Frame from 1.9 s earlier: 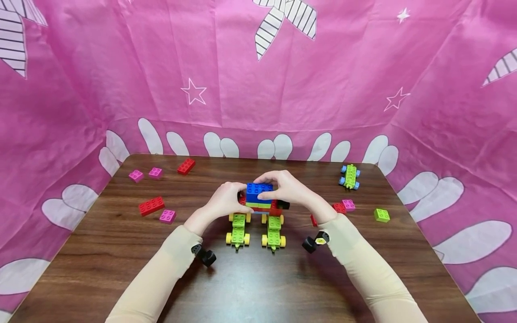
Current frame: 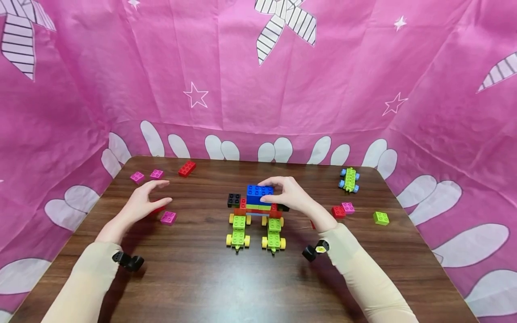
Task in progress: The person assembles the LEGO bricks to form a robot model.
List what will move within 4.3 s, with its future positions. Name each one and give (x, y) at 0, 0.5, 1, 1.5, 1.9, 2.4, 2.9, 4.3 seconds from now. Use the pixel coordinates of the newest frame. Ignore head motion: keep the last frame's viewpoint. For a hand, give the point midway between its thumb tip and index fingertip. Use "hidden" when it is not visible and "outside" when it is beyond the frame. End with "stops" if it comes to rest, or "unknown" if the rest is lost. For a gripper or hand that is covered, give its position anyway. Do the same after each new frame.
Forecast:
red 2x4 brick: (158, 211) (158, 211) (158, 211) (155, 205) (155, 206) (158, 196) (188, 189) (245, 182)
left hand: (171, 192) (156, 199) (155, 205) (156, 208) (156, 208) (160, 197) (190, 190) (250, 185)

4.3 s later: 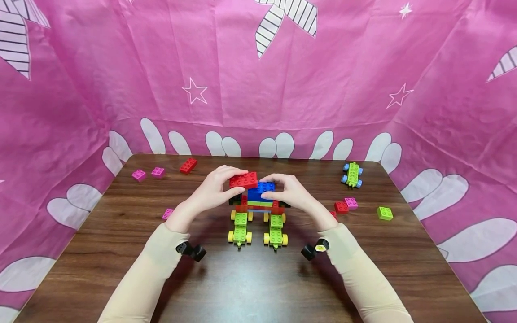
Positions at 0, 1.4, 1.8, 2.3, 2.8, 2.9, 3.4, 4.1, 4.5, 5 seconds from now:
left hand: (250, 182) (254, 185) (255, 185) (258, 182) stops

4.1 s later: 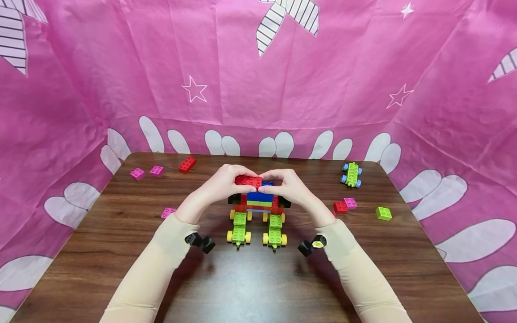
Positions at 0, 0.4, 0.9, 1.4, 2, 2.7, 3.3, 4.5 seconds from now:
red 2x4 brick: (332, 216) (332, 216) (332, 216) (332, 216) (332, 216) (332, 216) (332, 216) (322, 218)
right hand: (263, 185) (263, 185) (263, 185) (262, 185) (264, 184) (289, 183) (318, 204) (325, 220)

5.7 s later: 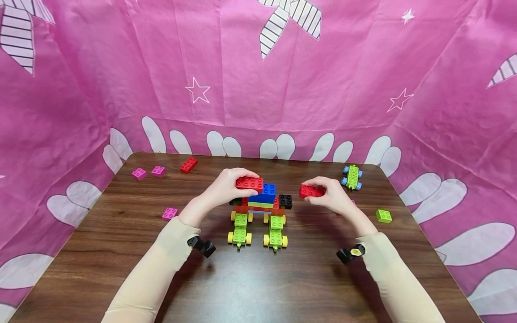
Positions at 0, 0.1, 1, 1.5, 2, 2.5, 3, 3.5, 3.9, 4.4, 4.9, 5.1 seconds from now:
red 2x4 brick: (312, 191) (310, 188) (281, 178) (278, 183) stops
right hand: (310, 193) (307, 189) (277, 180) (273, 184) stops

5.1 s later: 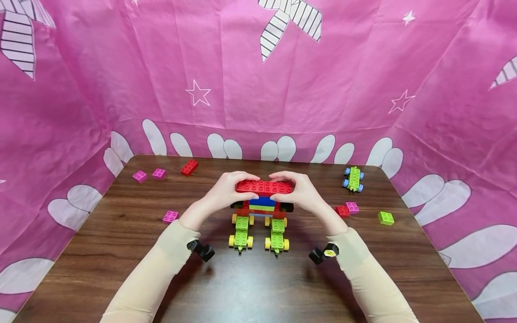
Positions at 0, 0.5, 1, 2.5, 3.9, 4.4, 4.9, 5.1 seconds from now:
left hand: (263, 189) (257, 188) (235, 182) (199, 166) (192, 169) (192, 172) (194, 175) (194, 176)

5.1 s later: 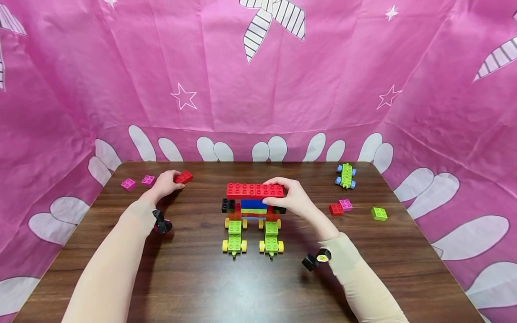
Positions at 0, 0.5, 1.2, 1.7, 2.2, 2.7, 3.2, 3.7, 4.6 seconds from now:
red 2x4 brick: (183, 178) (185, 177) (208, 161) (229, 161) (248, 173) (254, 184) stops
left hand: (184, 180) (187, 178) (211, 161) (233, 162) (253, 175) (259, 186) stops

